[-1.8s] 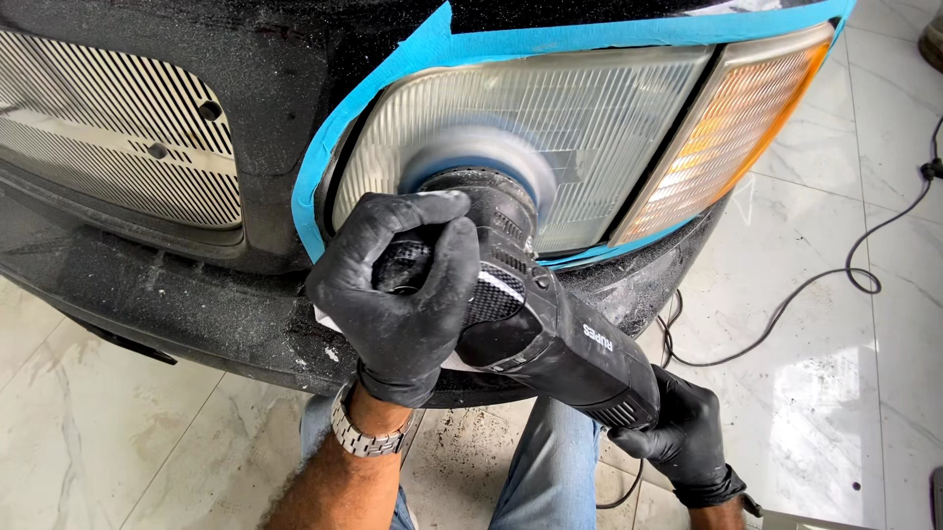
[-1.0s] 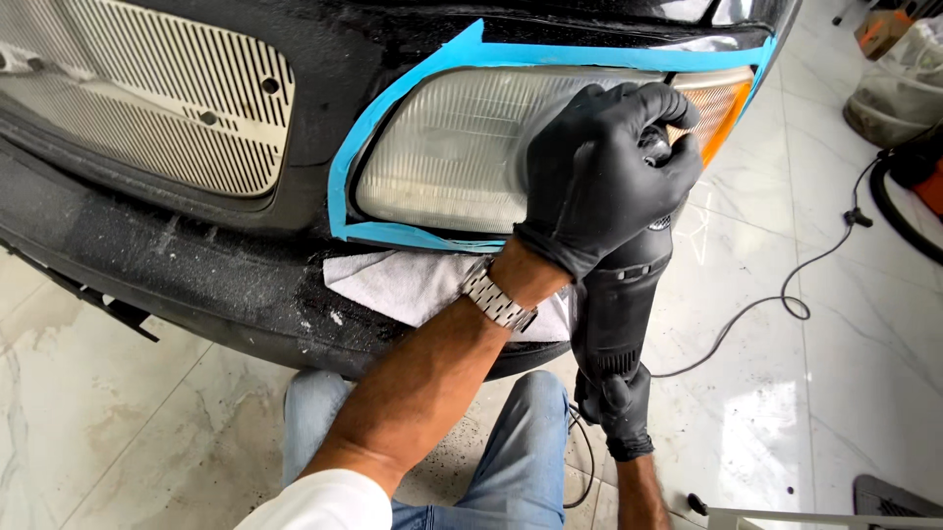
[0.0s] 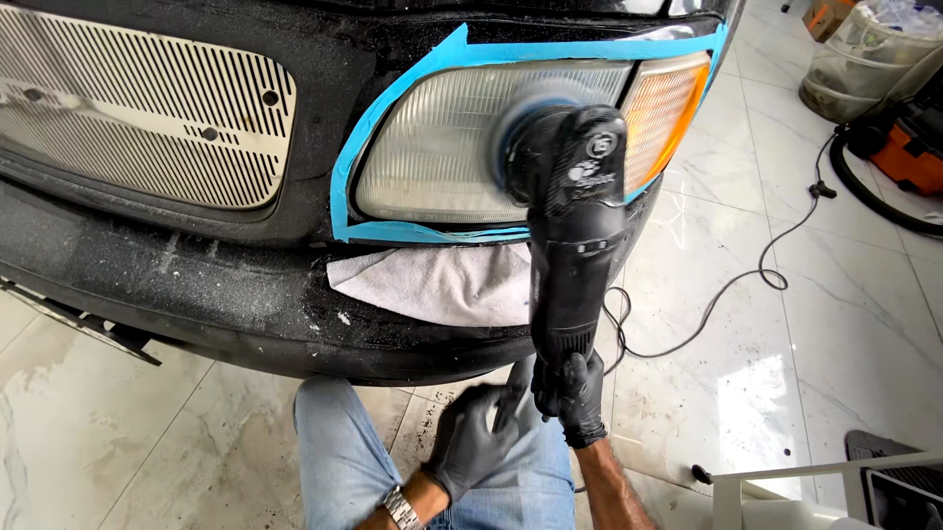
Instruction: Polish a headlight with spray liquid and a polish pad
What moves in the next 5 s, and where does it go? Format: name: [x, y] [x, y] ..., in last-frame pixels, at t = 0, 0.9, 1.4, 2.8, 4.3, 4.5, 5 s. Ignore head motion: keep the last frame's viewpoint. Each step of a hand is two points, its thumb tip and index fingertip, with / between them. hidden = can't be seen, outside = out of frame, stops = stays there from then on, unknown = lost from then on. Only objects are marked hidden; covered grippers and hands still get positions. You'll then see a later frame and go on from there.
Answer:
black Rupes polisher with blue pad: [572, 228] [519, 236] [528, 249] [539, 232] [451, 254] [436, 252] [431, 254]
left hand: [509, 412]/[515, 393] [512, 397]/[505, 392] [488, 402]/[476, 407] [481, 400]/[475, 385] [459, 386]/[437, 392] [449, 387]/[437, 392] [445, 391]/[430, 408]
right hand: [573, 353]/[547, 377] [496, 345]/[524, 304] [548, 103]/[560, 137] [593, 59]/[573, 109] [511, 274]/[549, 211] [578, 373]/[592, 333] [540, 393]/[546, 359]

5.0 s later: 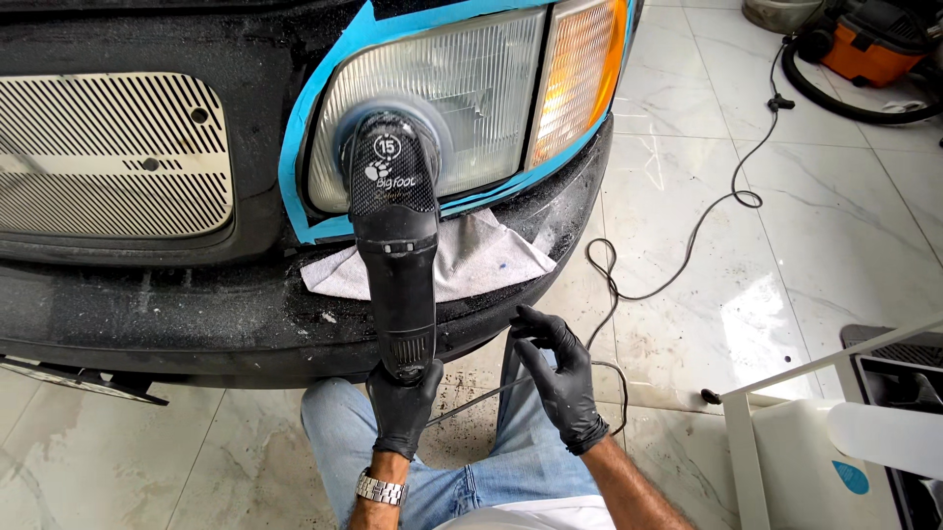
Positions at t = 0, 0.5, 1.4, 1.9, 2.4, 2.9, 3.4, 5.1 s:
black Rupes polisher with blue pad: [395, 236] [366, 219] [384, 293] [390, 204] [405, 210] [393, 214] [391, 225] [508, 174]
spray bottle with red and white trigger: hidden hidden hidden hidden hidden [700, 422] [627, 279] hidden
left hand: [435, 362]/[424, 380] [442, 356]/[433, 368] [436, 345]/[424, 359] [443, 355]/[434, 347] [434, 351]/[417, 328] [438, 346]/[425, 359] [437, 350]/[423, 363] [497, 321]/[476, 300]
right hand: [520, 342]/[521, 310] [633, 478]/[641, 510] outside unknown

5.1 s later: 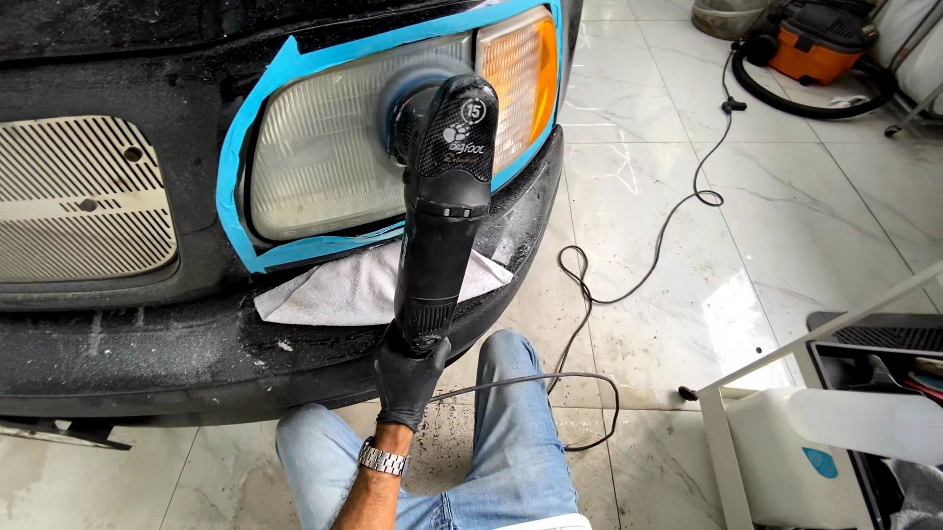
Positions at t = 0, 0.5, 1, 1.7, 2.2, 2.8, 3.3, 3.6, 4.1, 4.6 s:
black Rupes polisher with blue pad: [445, 199] [446, 188] [389, 317] [397, 322] [397, 206] [428, 231] [447, 226] [447, 207] [434, 215] [445, 211]
left hand: [445, 341]/[424, 322] [454, 332]/[420, 312] [422, 332]/[373, 335] [434, 337]/[418, 325] [430, 348]/[408, 345] [444, 360]/[411, 342] [450, 372]/[413, 344] [445, 366]/[415, 342] [443, 365]/[424, 351] [446, 367]/[429, 348]

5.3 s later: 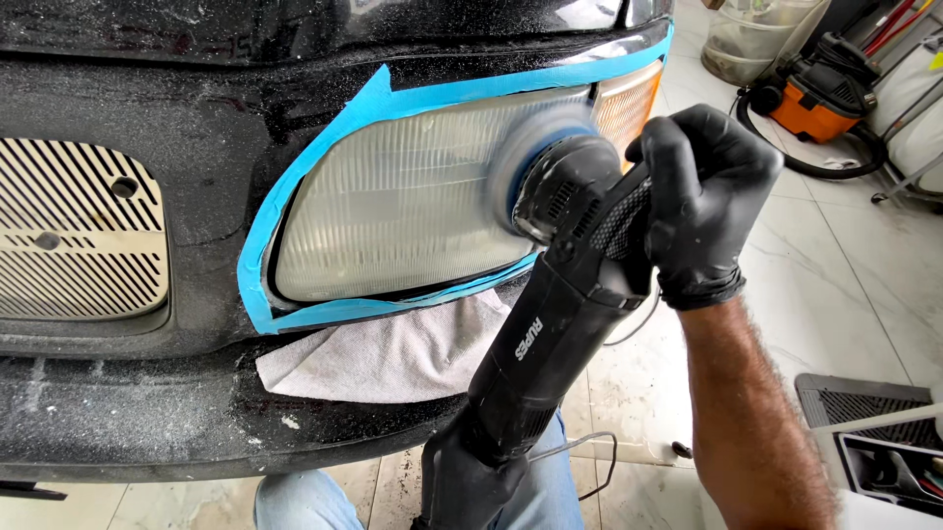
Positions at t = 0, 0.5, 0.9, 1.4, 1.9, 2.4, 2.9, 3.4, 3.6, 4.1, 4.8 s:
black Rupes polisher with blue pad: [578, 280] [585, 283] [565, 287] [544, 290] [519, 292] [518, 305] [565, 285] [569, 303] [558, 318] [564, 320] [554, 293]
left hand: [515, 451]/[496, 434] [521, 454]/[495, 407] [511, 453]/[483, 413] [500, 456]/[471, 427] [493, 454]/[469, 445] [488, 460]/[457, 439] [513, 434]/[478, 414] [499, 438]/[466, 407] [482, 450]/[444, 404] [489, 451]/[446, 406] [495, 449]/[452, 412]
right hand: [659, 121]/[640, 150] [674, 135]/[654, 161] [647, 143]/[626, 171] [625, 131]/[605, 165] [572, 121]/[562, 170] [569, 157]/[561, 202] [654, 136]/[633, 159] [672, 189]/[647, 206] [657, 218]/[635, 237] [663, 222]/[635, 236] [644, 146]/[624, 177]

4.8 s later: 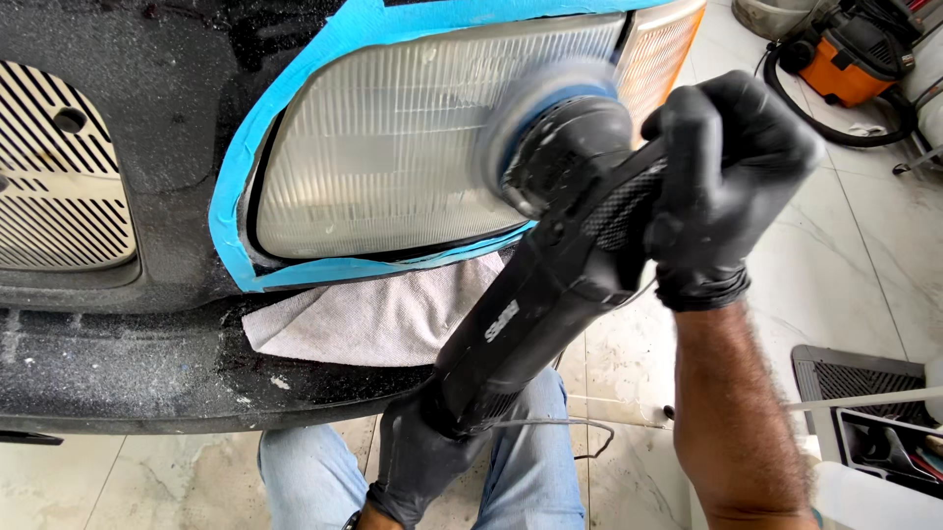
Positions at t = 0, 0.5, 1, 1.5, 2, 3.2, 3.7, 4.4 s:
black Rupes polisher with blue pad: [566, 262] [556, 257] [514, 266] [510, 266] [549, 255] [404, 289] [408, 284] [429, 299]
left hand: [493, 417]/[450, 378] [490, 419]/[452, 404] [466, 426]/[438, 423] [465, 424]/[437, 422] [479, 427]/[457, 397] [423, 426]/[399, 425] [421, 428]/[397, 422] [427, 430]/[403, 401]
right hand: [690, 95]/[661, 133] [674, 77]/[655, 114] [601, 72]/[587, 130] [594, 82]/[569, 120] [656, 73]/[633, 108] [360, 134]/[403, 197] [351, 103]/[384, 167] [420, 157]/[415, 202]

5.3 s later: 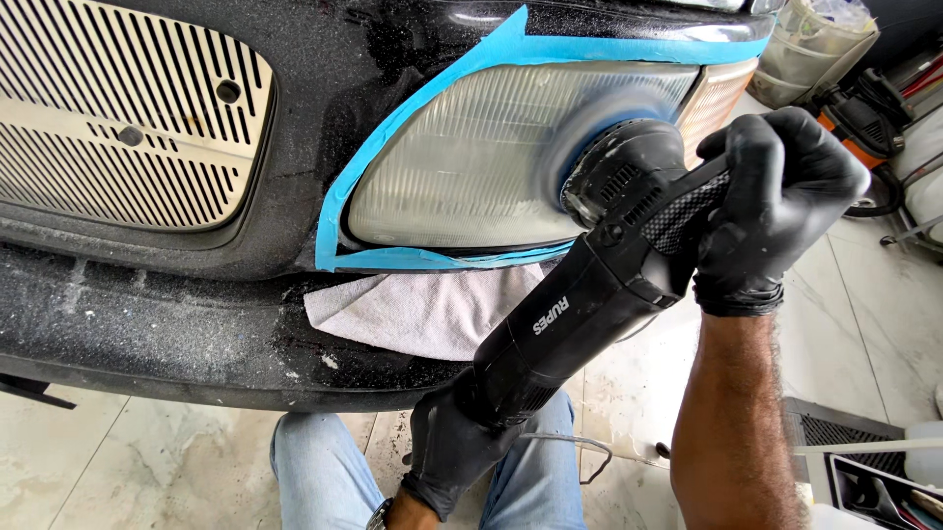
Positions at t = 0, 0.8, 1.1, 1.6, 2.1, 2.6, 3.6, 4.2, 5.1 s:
black Rupes polisher with blue pad: [611, 265] [513, 291] [504, 294] [602, 268] [642, 264] [624, 266] [605, 274] [557, 281] [519, 289]
left hand: [531, 412]/[499, 377] [468, 421]/[445, 399] [461, 423]/[445, 381] [531, 414]/[497, 395] [558, 411]/[530, 394] [538, 419]/[509, 398] [527, 423]/[499, 409] [500, 432]/[458, 399] [443, 436]/[439, 382]
right hand: [746, 124]/[714, 153] [603, 153]/[579, 185] [578, 156]/[559, 199] [732, 117]/[696, 140] [784, 115]/[744, 141] [759, 122]/[721, 141] [739, 129]/[702, 154] [670, 135]/[639, 164] [617, 141]/[594, 187]

